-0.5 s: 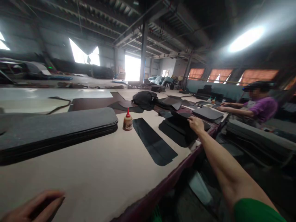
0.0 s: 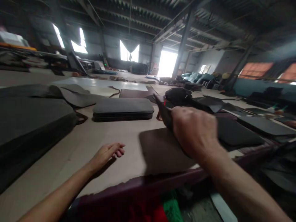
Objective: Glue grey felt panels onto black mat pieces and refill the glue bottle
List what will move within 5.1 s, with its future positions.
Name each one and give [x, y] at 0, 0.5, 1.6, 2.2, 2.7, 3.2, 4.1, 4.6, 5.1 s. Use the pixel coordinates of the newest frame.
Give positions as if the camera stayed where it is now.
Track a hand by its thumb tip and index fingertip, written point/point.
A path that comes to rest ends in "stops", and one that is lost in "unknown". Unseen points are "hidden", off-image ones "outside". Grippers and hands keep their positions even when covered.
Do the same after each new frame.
glue bottle with red nozzle: [163, 113] [163, 113] [163, 113] [163, 113] [162, 113] [163, 116] [126, 150] [106, 159] [101, 158]
black rounded rectangular mat: [166, 117] [145, 156] [131, 150] stops
left hand: [122, 143]/[126, 146] [116, 153]/[115, 146] unknown
right hand: [174, 116]/[173, 119] [155, 151]/[154, 147] [172, 143]/[170, 141] [167, 119]/[168, 120] [157, 116]/[163, 114] [158, 125]/[161, 119] [128, 149]/[133, 142] [107, 161]/[111, 149] [100, 162]/[104, 150]

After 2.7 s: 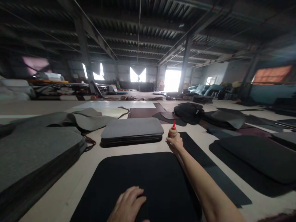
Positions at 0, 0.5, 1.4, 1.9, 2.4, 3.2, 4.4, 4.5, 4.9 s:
glue bottle with red nozzle: [173, 134] [174, 141] [131, 195] [105, 212] [99, 211] [95, 203] [110, 167] [111, 164] [114, 156]
left hand: outside/[146, 201] outside/[148, 206] outside outside outside stops
right hand: [167, 138]/[173, 135] [170, 153]/[172, 144] [133, 199]/[140, 182] [105, 219]/[113, 194] [97, 218]/[105, 196] [95, 209]/[100, 194] [108, 170]/[112, 161] [109, 168]/[112, 159] [113, 159]/[116, 151]

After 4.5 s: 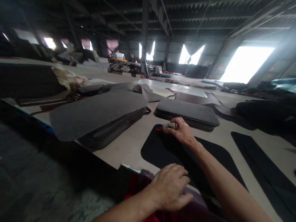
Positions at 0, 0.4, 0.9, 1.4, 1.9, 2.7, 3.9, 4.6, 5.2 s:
glue bottle with red nozzle: [169, 126] [171, 123] [190, 128] [228, 142] [259, 156] [295, 190] outside outside [272, 203]
left hand: [194, 199]/[190, 183] [193, 199]/[190, 184] [193, 197]/[191, 182] [189, 193]/[192, 182] [188, 190]/[191, 181] [189, 190]/[191, 180] [191, 181]/[194, 176] [194, 173]/[196, 166] [192, 176]/[188, 170]
right hand: [168, 128]/[170, 124] [170, 124]/[173, 120] [190, 129]/[192, 124] [227, 142]/[230, 138] [256, 155]/[262, 152] [290, 190]/outside outside outside [275, 209]/[277, 197]

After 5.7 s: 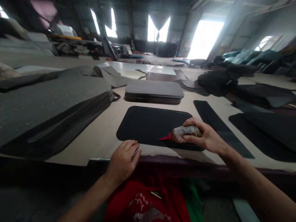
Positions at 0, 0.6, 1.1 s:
glue bottle with red nozzle: [183, 134] [148, 128] [136, 123]
right hand: [184, 137]/[185, 128] [148, 132]/[149, 124] [135, 126]/[136, 119]

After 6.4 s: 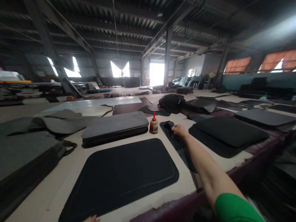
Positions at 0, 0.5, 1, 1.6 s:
long black fabric strip: [180, 143] [188, 141] [197, 168] outside
right hand: [170, 129]/[173, 129] [189, 120]/[191, 125] [206, 180]/[202, 177] [191, 183]/[171, 178]

